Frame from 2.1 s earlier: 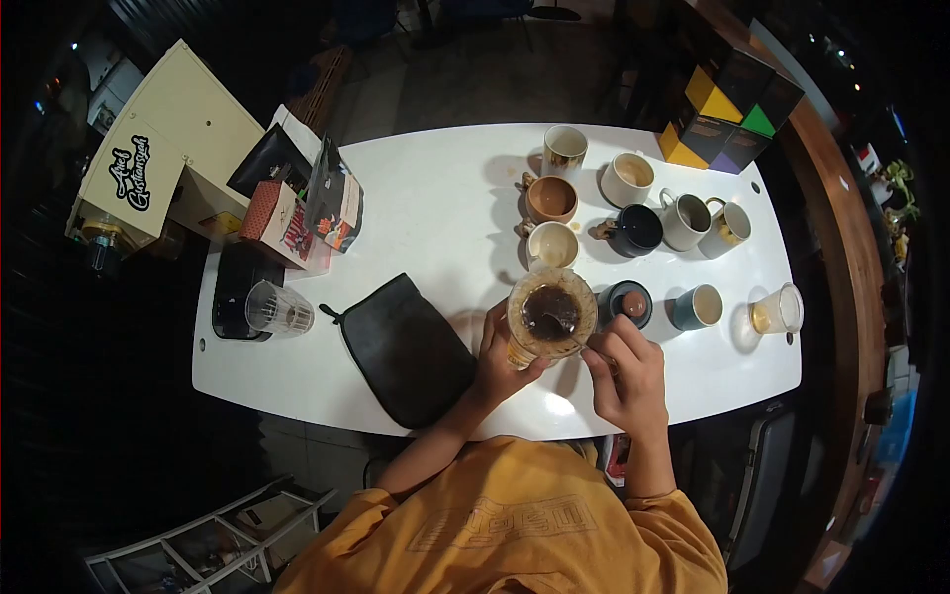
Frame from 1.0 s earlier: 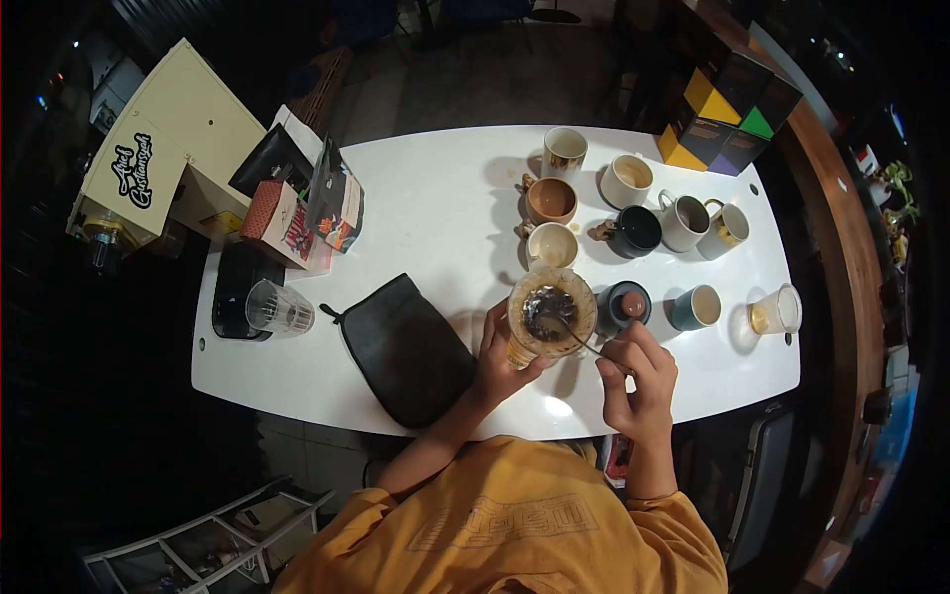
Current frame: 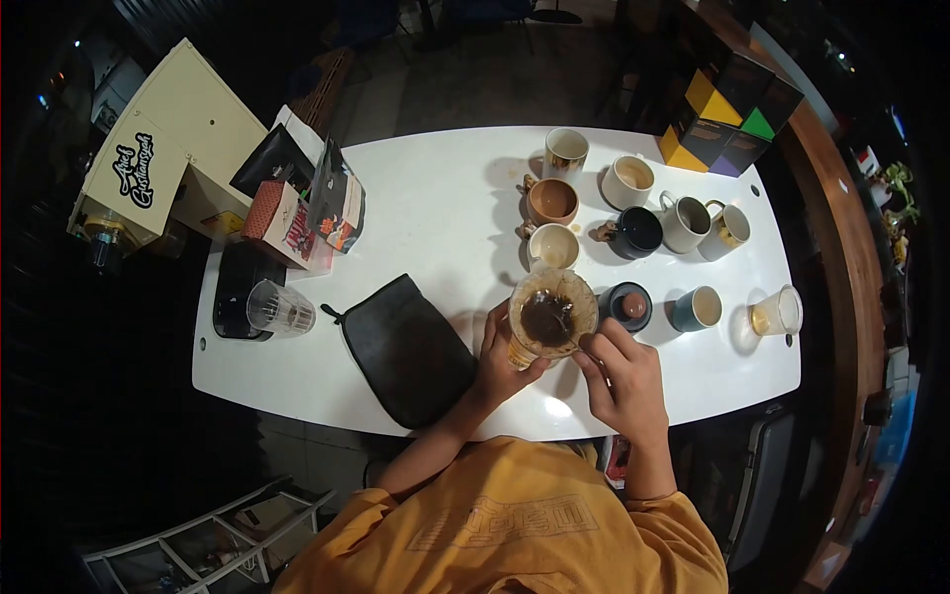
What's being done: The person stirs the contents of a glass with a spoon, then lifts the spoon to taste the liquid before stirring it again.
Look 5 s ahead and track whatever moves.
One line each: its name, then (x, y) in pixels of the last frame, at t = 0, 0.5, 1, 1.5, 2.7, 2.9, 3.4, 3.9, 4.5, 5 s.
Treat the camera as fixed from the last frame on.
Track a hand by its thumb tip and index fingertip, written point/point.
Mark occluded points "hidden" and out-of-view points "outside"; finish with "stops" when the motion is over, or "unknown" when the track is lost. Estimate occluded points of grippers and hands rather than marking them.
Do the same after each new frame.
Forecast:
metal spoon: (572, 334) (573, 347) (594, 328) (581, 337) (572, 342) (573, 340) (578, 343) (595, 327) (587, 339) (582, 339)
right hand: (585, 355)/(589, 352) (586, 366)/(593, 359) (599, 350)/(610, 344) (587, 364)/(596, 357) (578, 362)/(586, 360) (586, 368)/(596, 364) (585, 362)/(592, 356) (600, 350)/(611, 344) (600, 364)/(611, 359) (590, 353)/(597, 349)

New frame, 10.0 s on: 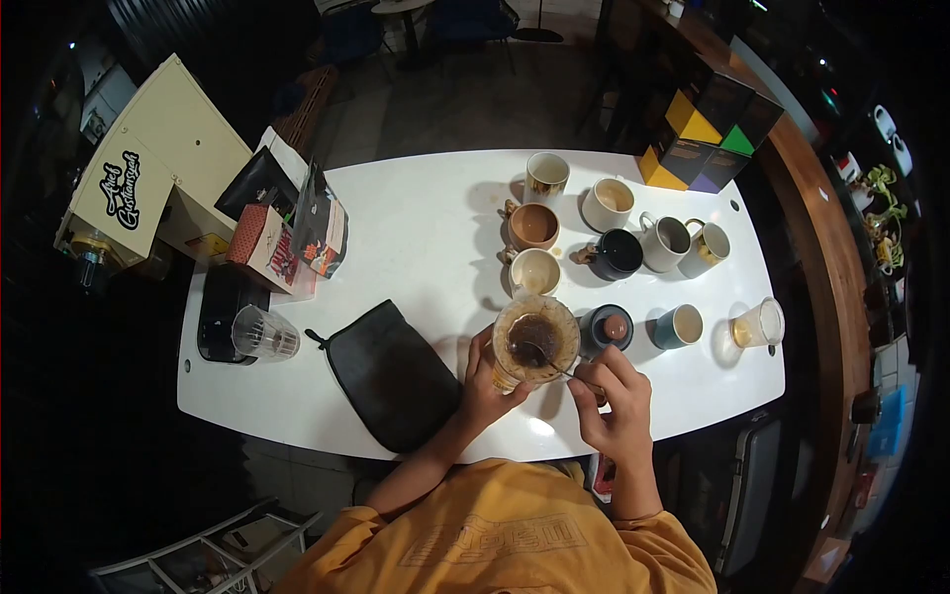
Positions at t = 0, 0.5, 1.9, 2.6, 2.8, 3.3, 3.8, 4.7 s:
metal spoon: (557, 368) (569, 358) (561, 330) (563, 343) (558, 334) (547, 336) (549, 340) (546, 346)
left hand: (541, 380)/(508, 331) (539, 377)/(510, 332) (532, 381)/(501, 330) (536, 376)/(496, 327) (540, 374)/(494, 321) (592, 565)/(562, 539) (576, 569)/(547, 566) (524, 391)/(493, 324)
right hand: (569, 387)/(577, 383) (580, 380)/(587, 370) (573, 345)/(577, 329) (582, 347)/(571, 339) (579, 337)/(571, 331) (568, 337)/(565, 332) (571, 337)/(563, 331) (568, 349)/(563, 341)

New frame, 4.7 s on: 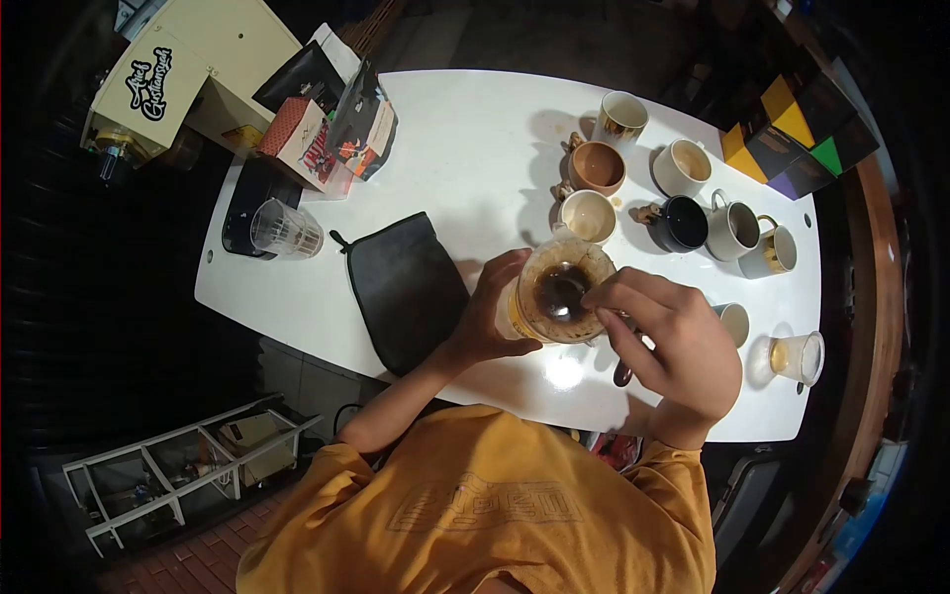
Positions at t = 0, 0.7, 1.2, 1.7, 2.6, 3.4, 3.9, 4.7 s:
metal spoon: (580, 304) (588, 290) (580, 294) (582, 298) (577, 290) (583, 286) (578, 294) (604, 287)
right hand: (606, 316)/(602, 305) (614, 303)/(609, 292) (606, 305)/(598, 297) (605, 310)/(602, 302) (597, 304)/(594, 294) (602, 298)/(600, 288) (599, 311)/(597, 300) (619, 296)/(620, 287)

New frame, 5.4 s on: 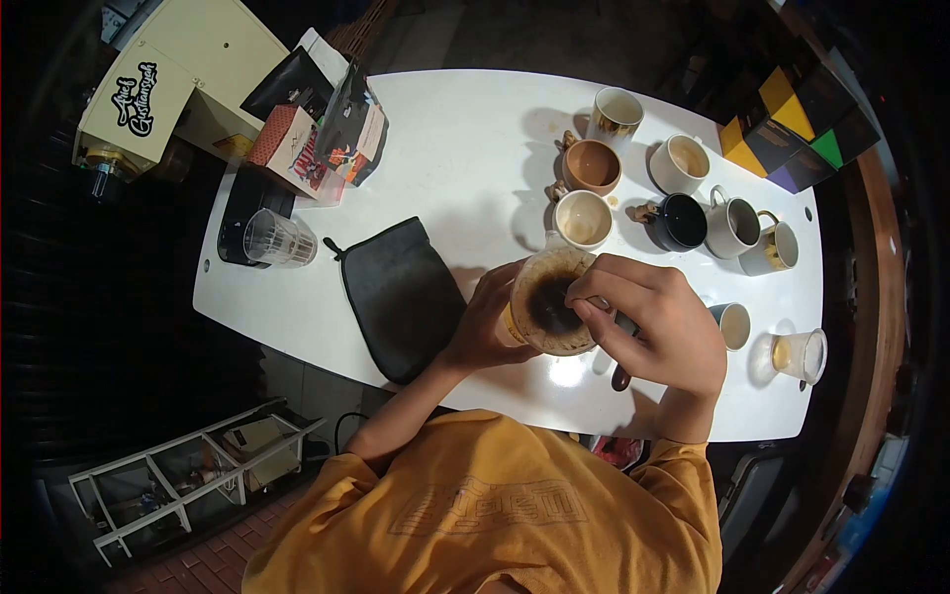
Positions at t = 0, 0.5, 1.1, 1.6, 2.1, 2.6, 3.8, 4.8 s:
metal spoon: (568, 303) (588, 306) (583, 300) (582, 293) (571, 304) (563, 306) (575, 310) (596, 296)
right hand: (590, 311)/(583, 301) (602, 308)/(607, 301) (600, 309)/(601, 297) (597, 300)/(599, 292) (589, 324)/(593, 312) (581, 327)/(582, 316) (597, 322)/(593, 313) (610, 305)/(612, 293)

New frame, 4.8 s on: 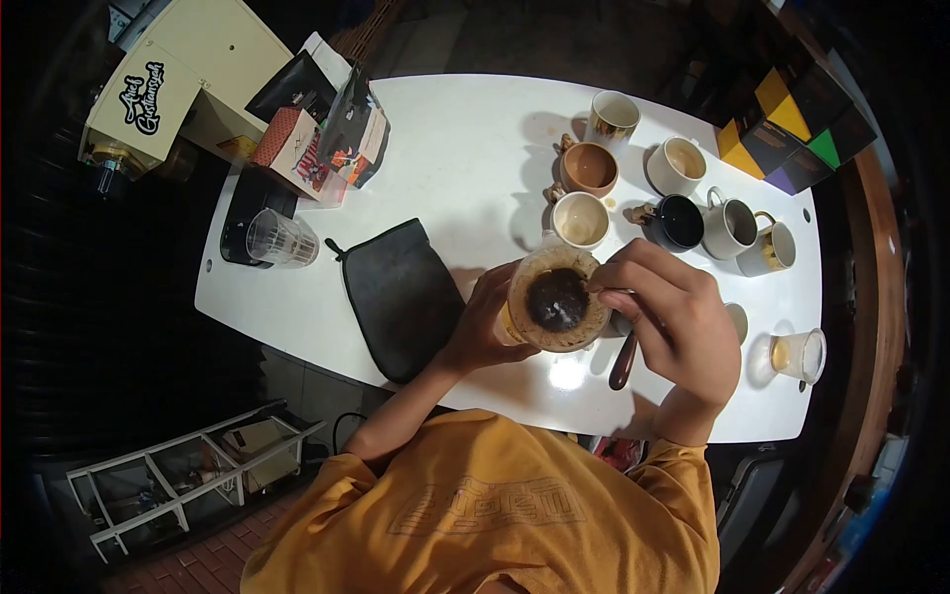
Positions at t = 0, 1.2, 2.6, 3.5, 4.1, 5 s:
metal spoon: (589, 290) (579, 294) (562, 308) (564, 288) (562, 311) (565, 298)
right hand: (603, 299)/(605, 287) (594, 300)/(595, 295) (577, 322)/(580, 313) (577, 314)/(582, 302) (580, 336)/(583, 324) (594, 326)/(590, 307)

